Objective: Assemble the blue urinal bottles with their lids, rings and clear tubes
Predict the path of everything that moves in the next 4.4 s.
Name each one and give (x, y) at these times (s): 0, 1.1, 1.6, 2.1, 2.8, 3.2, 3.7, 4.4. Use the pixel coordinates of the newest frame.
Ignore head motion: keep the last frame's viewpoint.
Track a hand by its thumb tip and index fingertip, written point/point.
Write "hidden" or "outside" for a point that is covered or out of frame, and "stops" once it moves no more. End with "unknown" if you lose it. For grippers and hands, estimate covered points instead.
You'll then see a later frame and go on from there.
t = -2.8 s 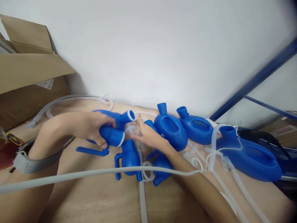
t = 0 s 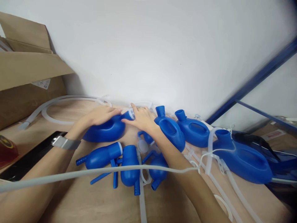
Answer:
right hand: (121, 120)/(131, 104) (120, 111)/(130, 112) (123, 112)/(129, 112) (122, 113)/(124, 113) stops

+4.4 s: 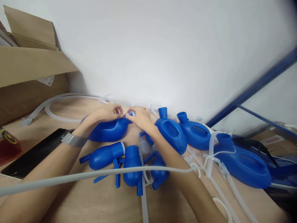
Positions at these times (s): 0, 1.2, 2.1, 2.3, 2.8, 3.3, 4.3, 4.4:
right hand: (125, 113)/(127, 114) (135, 121)/(132, 109) (133, 119)/(132, 109) (133, 118)/(132, 110) (131, 116)/(132, 110) (130, 114)/(132, 114) (130, 118)/(130, 109) (130, 118)/(130, 109)

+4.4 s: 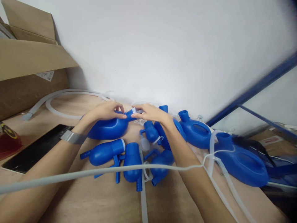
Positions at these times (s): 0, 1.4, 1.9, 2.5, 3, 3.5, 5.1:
left hand: (128, 117)/(122, 113) (132, 107)/(123, 113) stops
right hand: (130, 115)/(130, 106) (134, 122)/(129, 107) (136, 122)/(129, 107) (134, 121)/(131, 108) (133, 120)/(131, 108) (132, 119)/(132, 108) (135, 124)/(132, 109)

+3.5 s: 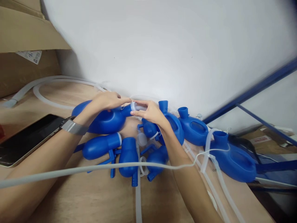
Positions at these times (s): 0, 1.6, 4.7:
large blue urinal bottle with white ring: (103, 119) hidden (110, 124)
translucent plastic lid: (134, 107) (138, 102) (138, 102)
right hand: (130, 112)/(130, 101) (133, 118)/(130, 102) (188, 134)/(189, 136)

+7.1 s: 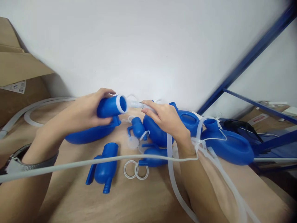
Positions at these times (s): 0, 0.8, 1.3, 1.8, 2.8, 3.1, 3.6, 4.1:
small blue urinal cup with white ring: (110, 107) (107, 119) (100, 125) (101, 125) (108, 122) (113, 121) (121, 116) (122, 116)
translucent plastic lid: (133, 142) (133, 142) (133, 142) (132, 142) (132, 122) (137, 120) (142, 113) (140, 114)
clear flexible tube: (170, 158) (167, 159) (169, 175) (170, 177) (153, 170) (158, 169) (160, 166) (129, 180)
left hand: (113, 116)/(114, 94) (109, 127)/(114, 112) (99, 131)/(103, 118) (103, 132)/(107, 114) (110, 131)/(117, 113) (115, 133)/(124, 110) (126, 127)/(126, 108) (126, 127)/(126, 109)
right hand: (141, 109)/(141, 103) (137, 123)/(136, 115) (130, 146)/(133, 133) (132, 150)/(129, 128) (128, 131)/(128, 114) (134, 131)/(134, 110) (140, 122)/(138, 102) (136, 119)/(136, 108)

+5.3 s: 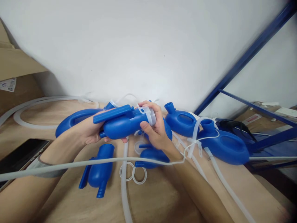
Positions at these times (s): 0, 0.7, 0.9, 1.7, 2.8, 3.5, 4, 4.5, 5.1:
small blue urinal cup with white ring: (123, 125) (127, 115) (128, 115) (127, 116) (127, 119) (132, 127) (135, 125) (132, 126) (135, 124)
translucent plastic lid: (149, 115) (156, 113) (156, 112) (150, 113) (151, 114) (156, 123) (159, 123) stops
left hand: (127, 108)/(133, 114) (135, 127)/(131, 101) (135, 126)/(131, 102) (135, 124)/(131, 104) (132, 127)/(137, 104) (133, 134)/(142, 116) (139, 135)/(144, 117) (136, 121)/(140, 115) (145, 130)/(139, 113)
right hand: (141, 121)/(142, 106) (141, 116)/(146, 99) (140, 116)/(145, 98) (137, 114)/(139, 98) (136, 113)/(138, 99) (171, 97)/(140, 93) (167, 98)/(145, 90) (162, 105)/(146, 90) (170, 103)/(144, 90)

